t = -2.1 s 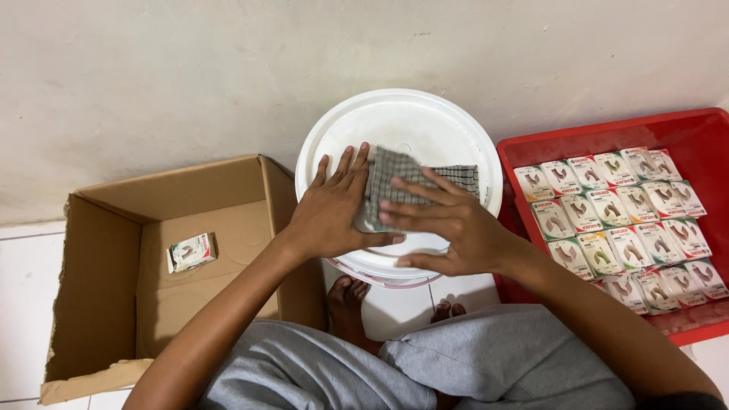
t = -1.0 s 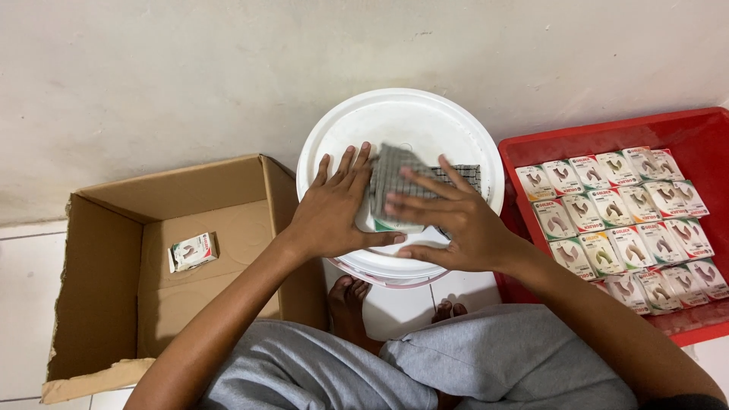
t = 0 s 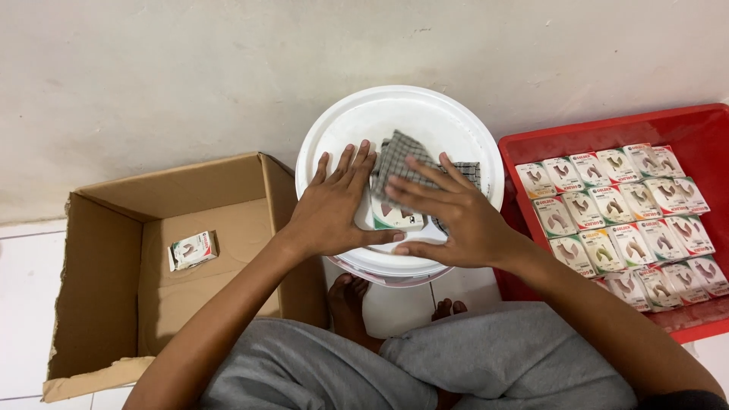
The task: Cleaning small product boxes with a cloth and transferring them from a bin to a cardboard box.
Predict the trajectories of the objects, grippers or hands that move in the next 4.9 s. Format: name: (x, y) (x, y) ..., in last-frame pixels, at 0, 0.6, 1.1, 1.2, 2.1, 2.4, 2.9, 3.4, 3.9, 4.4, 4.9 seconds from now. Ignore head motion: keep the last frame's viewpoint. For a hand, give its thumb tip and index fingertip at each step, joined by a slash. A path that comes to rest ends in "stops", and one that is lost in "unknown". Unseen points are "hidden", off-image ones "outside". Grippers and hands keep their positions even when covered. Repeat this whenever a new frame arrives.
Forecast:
gray checkered cloth: (415, 170) (415, 168) (415, 172) (414, 182) (413, 179) (417, 170) (416, 173) (415, 180) (415, 188) (420, 176) (426, 174)
small white product box: (396, 206) (395, 206) (397, 209) (396, 210) (384, 214) (396, 206) (397, 208) (381, 212) (390, 210) (398, 208) (402, 206)
right hand: (396, 253)/(385, 203) (395, 245)/(385, 190) (397, 249)/(388, 199) (399, 256)/(388, 214) (398, 257)/(384, 207) (397, 246)/(387, 191) (397, 248)/(386, 195) (399, 250)/(387, 208) (405, 253)/(390, 225) (413, 255)/(395, 213) (415, 252)/(404, 202)

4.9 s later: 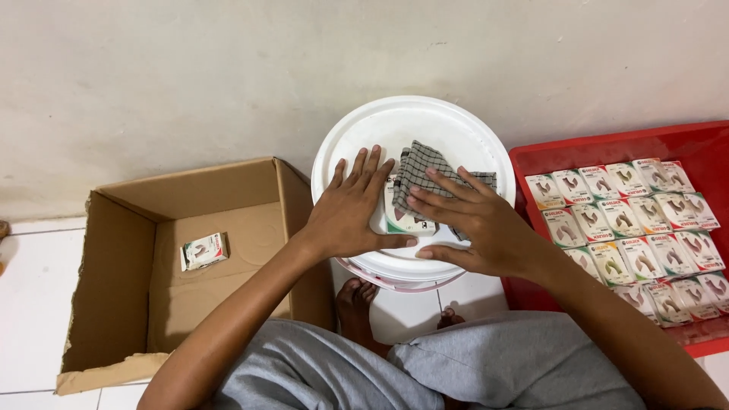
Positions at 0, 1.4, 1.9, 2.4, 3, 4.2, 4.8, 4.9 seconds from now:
right hand: (421, 253)/(411, 205) (423, 272)/(403, 229) (421, 260)/(401, 215) (416, 249)/(403, 200) (413, 266)/(397, 215) (417, 255)/(405, 200) (415, 269)/(399, 218) (416, 271)/(399, 225)

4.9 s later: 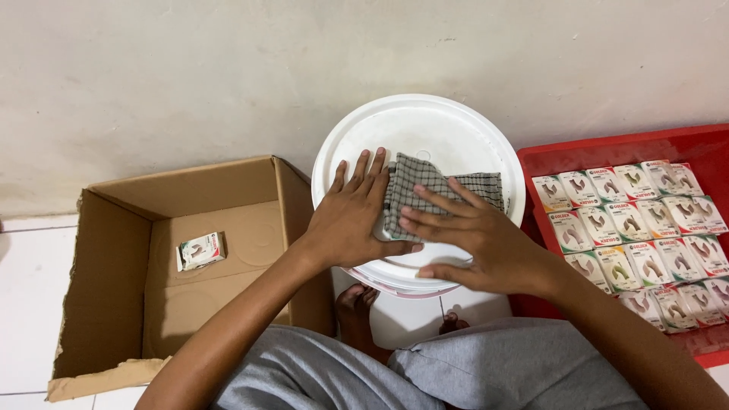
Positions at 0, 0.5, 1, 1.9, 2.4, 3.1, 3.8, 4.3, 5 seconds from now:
gray checkered cloth: (434, 191) (434, 191) (470, 149) (462, 141) (463, 138) (450, 154) (427, 175) stops
small white product box: hidden hidden (415, 206) (413, 189) (415, 186) (397, 192) (396, 202) (389, 202) (399, 203)
left hand: (413, 248)/(388, 168) (410, 250)/(388, 170) (408, 252)/(393, 157) (404, 179)/(400, 165) (406, 195)/(379, 199) (400, 230)/(383, 162) (397, 234)/(374, 152) (397, 236)/(379, 163) (402, 241)/(381, 166)
right hand: (420, 276)/(402, 228) (427, 251)/(404, 226) (434, 223)/(421, 176) (438, 174)/(426, 168) (449, 179)/(439, 192) (443, 160)/(438, 141) (406, 203)/(386, 179) (407, 215)/(389, 195) (406, 221)/(387, 190)

